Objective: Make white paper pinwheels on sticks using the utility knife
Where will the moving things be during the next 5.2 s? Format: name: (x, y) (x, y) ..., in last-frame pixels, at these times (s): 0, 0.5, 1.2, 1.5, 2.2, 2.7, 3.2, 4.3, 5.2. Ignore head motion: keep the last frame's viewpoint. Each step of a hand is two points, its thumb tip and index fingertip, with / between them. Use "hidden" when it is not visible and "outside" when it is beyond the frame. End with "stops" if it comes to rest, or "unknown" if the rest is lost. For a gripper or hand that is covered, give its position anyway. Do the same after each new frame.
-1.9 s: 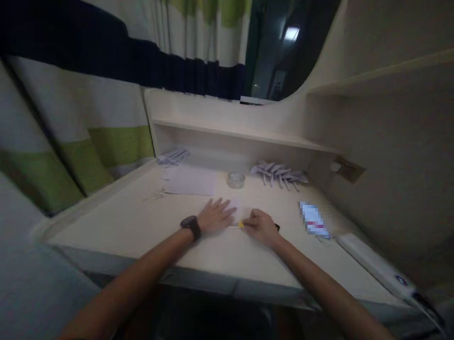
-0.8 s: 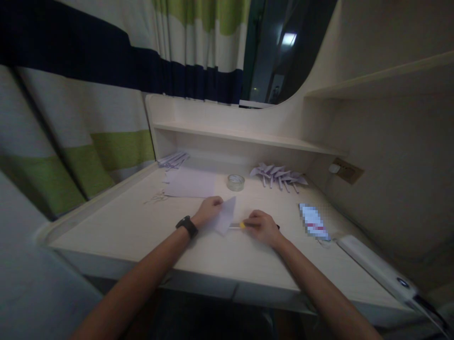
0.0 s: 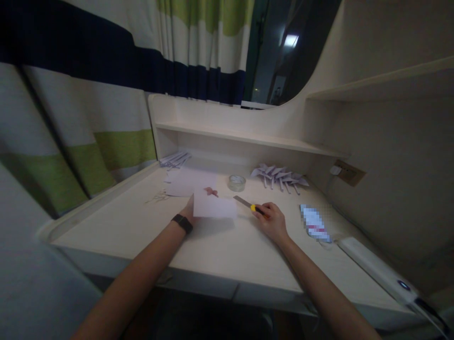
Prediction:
yellow utility knife: (258, 209) (252, 214) (250, 214) (251, 214) (249, 220) (247, 223) (249, 226) (251, 226) (252, 229)
small folded white paper: (214, 206) (217, 214) (219, 217) (216, 220) (220, 221) (226, 222) (228, 222) (228, 223) (230, 226)
left hand: (210, 190)/(207, 197) (216, 201)/(212, 203) (216, 205)/(214, 206) (216, 208)/(214, 208) (221, 209)/(222, 208) (219, 207)/(223, 203) (229, 223)/(233, 213) (230, 223)/(230, 211) (233, 226)/(239, 220)
right hand: (256, 211)/(255, 206) (252, 216)/(248, 211) (251, 218)/(247, 212) (252, 217)/(247, 211) (247, 224)/(244, 218) (246, 226)/(243, 223) (248, 228)/(244, 225) (246, 228)/(242, 225) (243, 230)/(240, 227)

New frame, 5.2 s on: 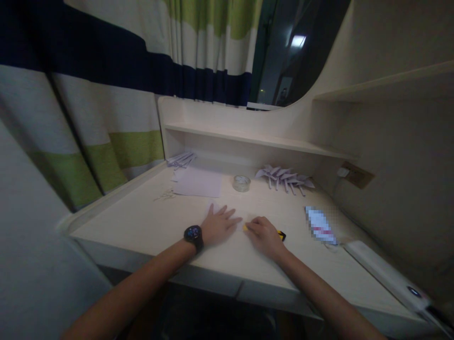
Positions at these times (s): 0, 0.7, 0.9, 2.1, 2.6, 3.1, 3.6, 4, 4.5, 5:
yellow utility knife: (257, 230) (277, 237) (276, 237) (253, 231) (254, 232) (255, 231) (254, 229) (266, 220) (278, 218) (280, 204)
small folded white paper: (234, 226) (234, 226) (234, 224) (232, 225) (231, 224) (233, 225) (219, 210) (203, 193) (214, 202) (228, 211)
left hand: (237, 226)/(243, 220) (237, 226)/(243, 218) (233, 222)/(236, 212) (229, 222)/(231, 211) (227, 216)/(228, 211) (233, 226)/(232, 219) (217, 199)/(218, 201) (196, 190)/(197, 193) (207, 195)/(208, 199) (223, 201)/(224, 204)
right hand: (247, 230)/(245, 228) (248, 234)/(238, 229) (250, 236)/(237, 229) (247, 233)/(244, 233) (249, 233)/(245, 231) (248, 232)/(245, 230) (249, 231)/(246, 228) (263, 221)/(265, 223) (273, 217)/(279, 221) (273, 206)/(279, 207)

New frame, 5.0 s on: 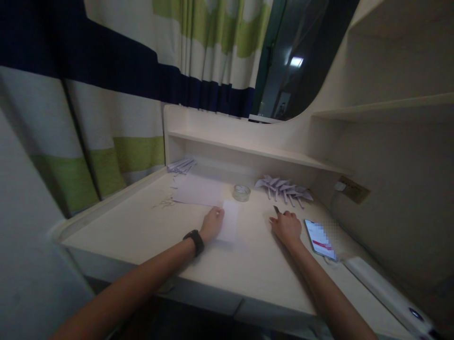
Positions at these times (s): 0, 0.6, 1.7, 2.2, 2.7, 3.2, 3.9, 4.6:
yellow utility knife: (279, 216) (286, 223) stops
small folded white paper: (228, 221) (235, 206) (242, 216) (243, 211) (242, 209) (243, 209) (247, 215) (249, 208)
small flat white paper piece: (224, 244) (246, 222) hidden hidden hidden hidden hidden hidden
left hand: (222, 211)/(223, 213) (234, 202)/(230, 204) (235, 205)/(231, 209) (233, 200)/(232, 206) (233, 203)/(231, 203) (238, 203)/(238, 205) (245, 224)/(239, 220) (247, 217)/(247, 217)
right hand: (273, 218)/(279, 219) (256, 231)/(251, 227) (255, 215)/(253, 211) (258, 210)/(255, 209) (256, 220)/(253, 206) (257, 211)/(255, 213) (256, 212)/(255, 214) (252, 211)/(251, 209)

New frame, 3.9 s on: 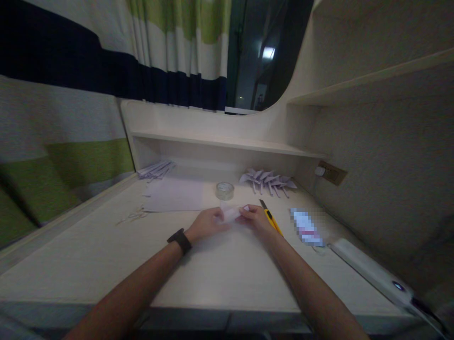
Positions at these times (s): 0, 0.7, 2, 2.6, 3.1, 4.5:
left hand: (229, 225)/(223, 221) (230, 217)/(231, 216) (223, 212)/(224, 213) (224, 215)/(227, 211) stops
right hand: (239, 210)/(239, 213) (235, 209)/(235, 207) (239, 212)/(238, 212) (240, 213)/(236, 205) (239, 217)/(234, 209) (234, 217)/(234, 214)

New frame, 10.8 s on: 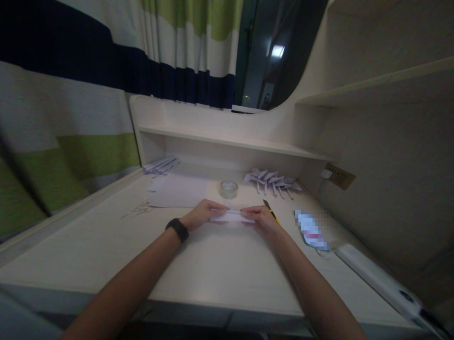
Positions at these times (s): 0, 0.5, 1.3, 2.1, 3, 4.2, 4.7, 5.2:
left hand: (227, 214)/(230, 211) (228, 217)/(229, 214) (228, 216)/(231, 213) (228, 216)/(229, 214) (229, 217)/(231, 214) (226, 216)/(227, 216) (224, 220)/(224, 222) (225, 224)/(229, 226)
right hand: (242, 215)/(240, 211) (240, 219)/(240, 214) (240, 216)/(236, 213) (239, 220)/(237, 214) (239, 217)/(235, 214) (235, 219)/(234, 218) (235, 220)/(231, 220) (233, 222)/(231, 223)

